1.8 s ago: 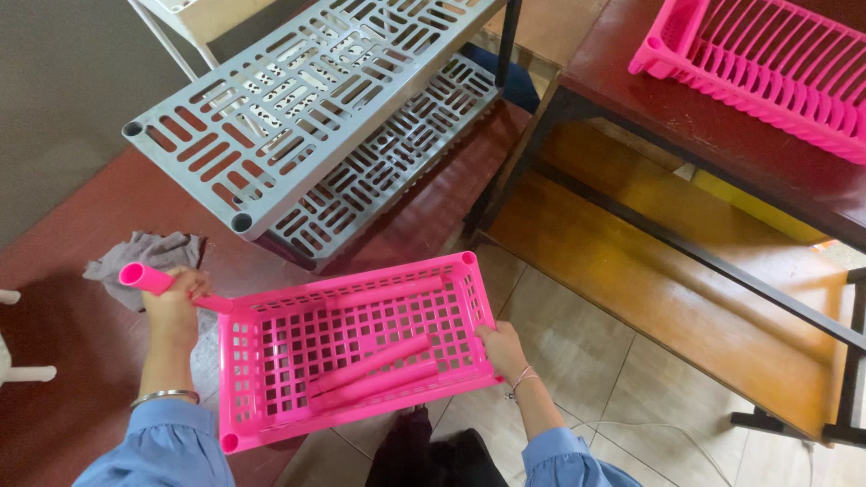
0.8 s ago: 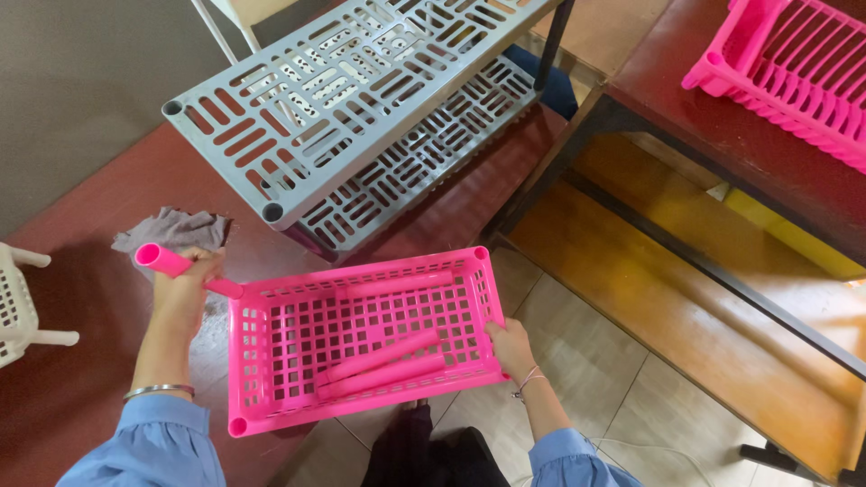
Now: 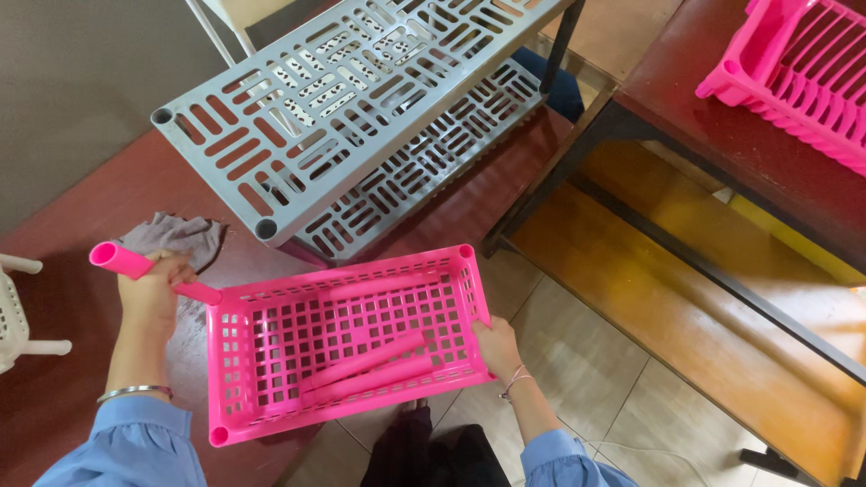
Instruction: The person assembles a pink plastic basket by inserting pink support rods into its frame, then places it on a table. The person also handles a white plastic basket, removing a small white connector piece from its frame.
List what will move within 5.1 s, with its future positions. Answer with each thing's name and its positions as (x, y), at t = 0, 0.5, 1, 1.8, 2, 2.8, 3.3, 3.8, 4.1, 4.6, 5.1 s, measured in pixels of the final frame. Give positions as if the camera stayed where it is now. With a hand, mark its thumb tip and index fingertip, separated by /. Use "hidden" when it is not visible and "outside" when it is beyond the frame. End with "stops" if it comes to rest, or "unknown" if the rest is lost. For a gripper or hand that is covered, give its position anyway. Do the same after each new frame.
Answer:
pink plastic basket: (349, 341) (347, 338) (337, 351) (340, 353) (337, 354) (475, 353) (762, 393) outside outside outside outside
pink support rod: (160, 276) (132, 297) (113, 277) (357, 332) (368, 323) outside stops
left hand: (183, 257)/(179, 265) (126, 274)/(131, 289) (119, 248)/(89, 257) (393, 346)/(360, 294) (393, 377)/(364, 315) (353, 364)/(348, 320) (566, 341)/(562, 296) (774, 388)/(771, 349) outside outside outside
right hand: (475, 322)/(468, 324) (469, 322)/(463, 321) (464, 323)/(460, 325) (466, 322)/(461, 323) (465, 323)/(459, 324) (611, 348)/(611, 356) outside outside outside outside outside

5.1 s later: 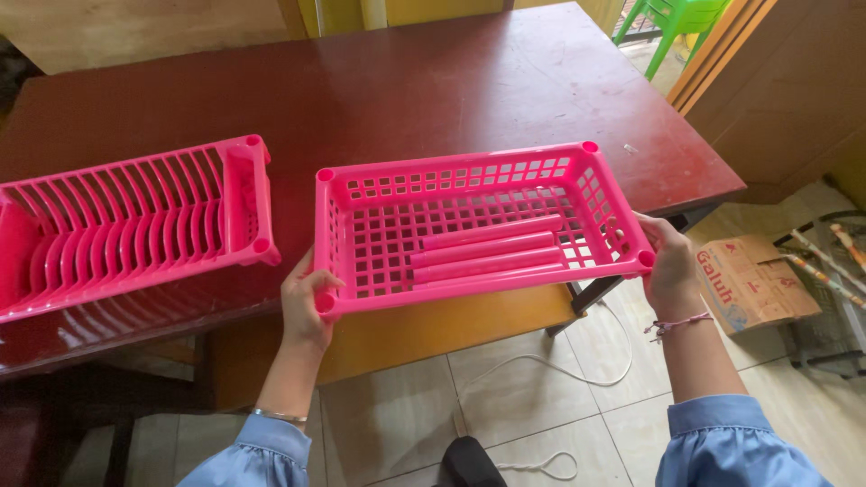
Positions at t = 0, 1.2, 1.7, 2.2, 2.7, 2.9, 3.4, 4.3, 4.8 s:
pink plastic basket: (474, 227) (475, 137) (480, 110) (485, 105) (483, 93) stops
pink slotted dish rack: (115, 227) (115, 227) (115, 227) (115, 227) (115, 227) (171, 194) (200, 140) (227, 122) (235, 106)
left hand: (334, 282)/(332, 235) (367, 162)/(344, 140) (384, 120)/(367, 105) (404, 119)/(367, 104) (336, 231)/(299, 201) (330, 225)/(309, 201) (338, 176)/(323, 153) (387, 162)/(346, 130) (357, 221)/(305, 192)
right hand: (652, 218)/(626, 212) (592, 135)/(610, 125) (559, 149)/(604, 105) (555, 144)/(598, 101) (538, 145)/(541, 129) (530, 146)/(535, 123) (532, 151)/(545, 111) (505, 174)/(519, 122) (466, 192)/(477, 140)

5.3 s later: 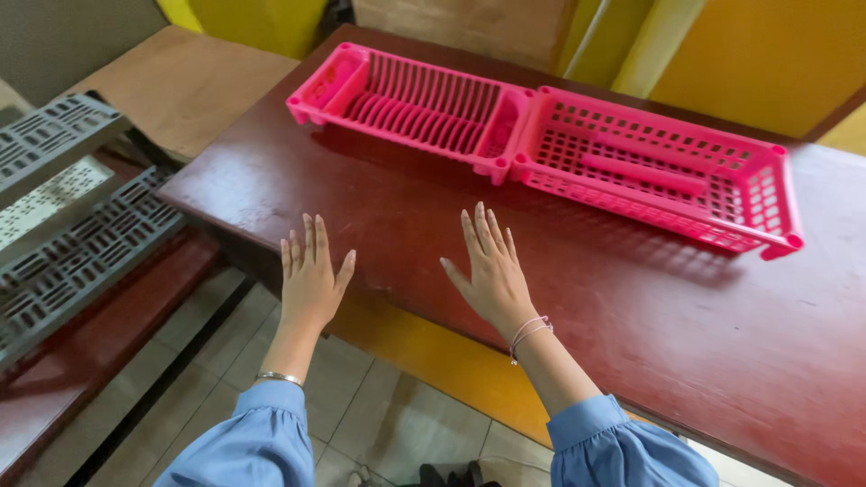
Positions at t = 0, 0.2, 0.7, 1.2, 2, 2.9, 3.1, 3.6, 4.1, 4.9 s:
left hand: (353, 257)/(315, 218) (297, 270)/(257, 235) (113, 326)/(53, 308) outside outside outside outside outside outside outside
right hand: (444, 263)/(468, 211) (376, 255)/(392, 204) (156, 296)/(142, 244) (0, 291)/outside outside outside outside outside outside outside

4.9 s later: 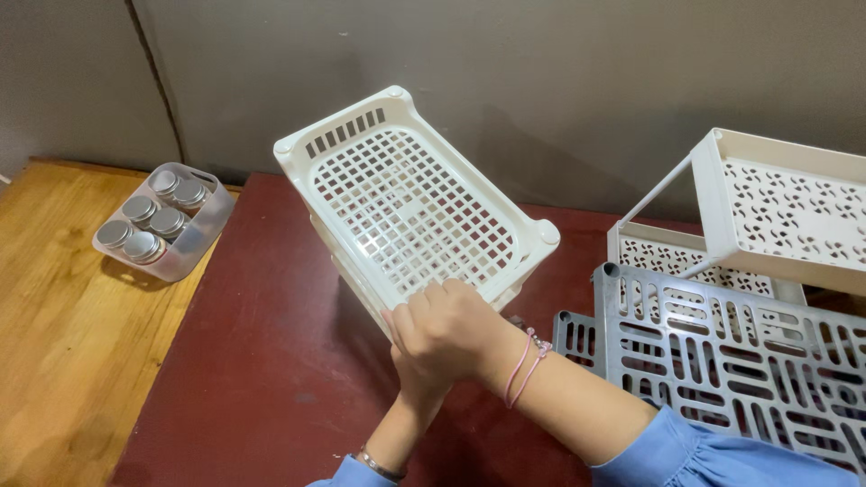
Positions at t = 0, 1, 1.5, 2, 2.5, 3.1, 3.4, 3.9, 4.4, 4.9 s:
white three-tier basket rack: (413, 227) (480, 275) (540, 303) (503, 296) (516, 283) (530, 285) (543, 297) (548, 309) (456, 266) (457, 259)
grey-purple cloth: (550, 461) (550, 461) (550, 461) (550, 461) (550, 461) (550, 461) (550, 461) (550, 461) (550, 461) (487, 420)
left hand: (448, 319)/(432, 313) (517, 377)/(506, 356) (520, 354)/(556, 312) (505, 351)/(549, 313) (510, 351)/(560, 320) (508, 356)/(557, 332) (502, 359)/(565, 341) (480, 398)/(477, 382) (453, 367)/(446, 347) (421, 346)/(407, 335)
right hand: (390, 321)/(419, 328) (501, 322)/(520, 237) (518, 343)/(516, 325) (502, 350)/(503, 334) (522, 351)/(541, 340) (529, 358)/(539, 340) (531, 363)/(545, 345) (508, 400)/(571, 363) (447, 396)/(476, 356) (456, 438)/(468, 412)

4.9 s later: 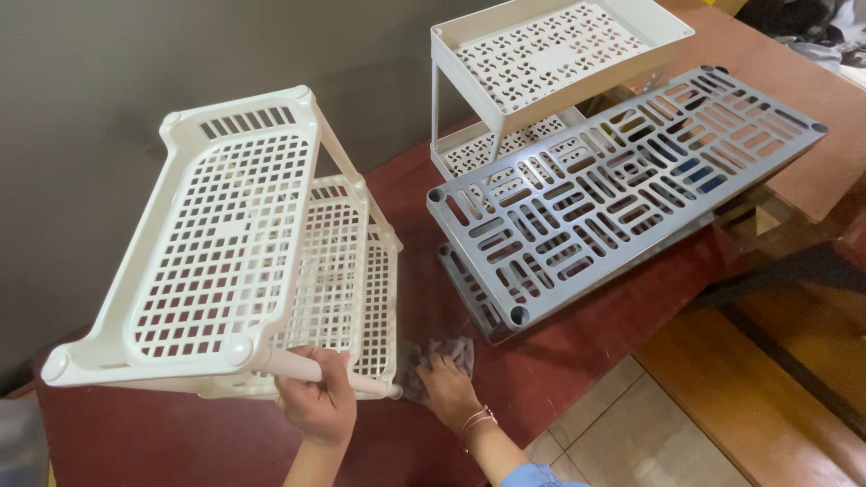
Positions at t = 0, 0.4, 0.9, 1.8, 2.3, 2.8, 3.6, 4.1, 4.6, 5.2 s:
white three-tier basket rack: (277, 257) (257, 259) (265, 310) (305, 319) (314, 314) (302, 315) (299, 316) stops
grey-purple cloth: (440, 363) (429, 277) (520, 216) stops
small white connector tube: hidden hidden (439, 272) (446, 333) (456, 340) (451, 339) (452, 336) (453, 338) (450, 334) (454, 358)
left hand: (323, 350)/(304, 351) (292, 362)/(275, 361) (141, 397)/(155, 389) (195, 305)/(204, 311) (291, 281)/(271, 248) (421, 319)/(420, 274) (429, 334)/(419, 274) stops
right hand: (424, 396)/(420, 369) (436, 301)/(469, 267) (433, 279)/(438, 261) (429, 315)/(444, 351) (460, 319)/(453, 350) (454, 327)/(445, 352) (443, 349)/(454, 336) (444, 351)/(457, 339) (446, 349)/(458, 335) (457, 377)/(457, 353)

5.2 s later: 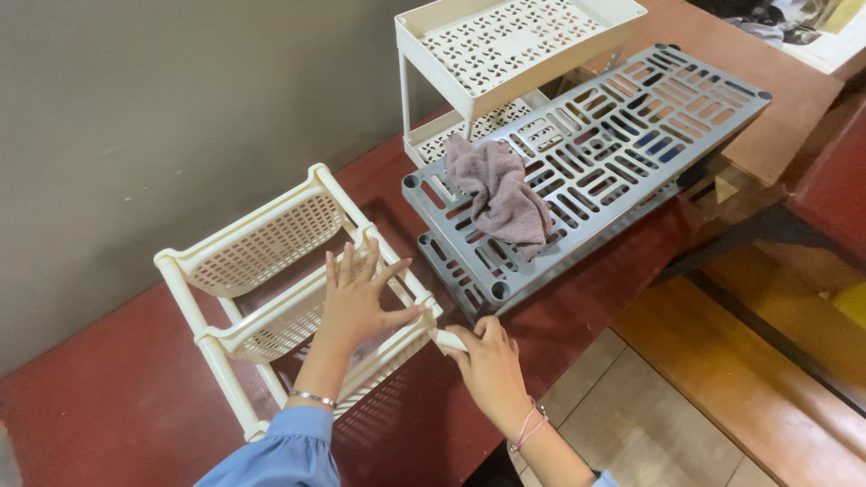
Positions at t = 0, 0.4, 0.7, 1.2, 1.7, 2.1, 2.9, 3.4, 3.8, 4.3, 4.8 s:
white three-tier basket rack: (287, 311) (304, 303) (304, 303) (304, 303) (304, 303) (304, 303) (301, 292) (304, 286) (308, 287) (307, 284) (308, 279)
small white connector tube: (449, 340) (537, 339) (550, 330) (554, 315) stops
left hand: (421, 314)/(405, 260) (500, 322)/(474, 295) (502, 315)/(484, 312) (501, 311)/(485, 306) (500, 315)/(474, 291) (445, 333)/(403, 299) (254, 409)/(280, 427) (274, 420)/(265, 433) (251, 423)/(269, 422) (246, 422)/(284, 419) (245, 410)/(260, 421)
right hand: (454, 354)/(452, 331) (534, 346)/(540, 329) (549, 330)/(552, 322) (556, 318)/(563, 309) (552, 303)/(574, 280) (473, 350)/(477, 347) (357, 359)/(371, 338) (355, 358)/(367, 337) (358, 357)/(368, 337) (355, 357)/(359, 334) (356, 352)/(362, 332)

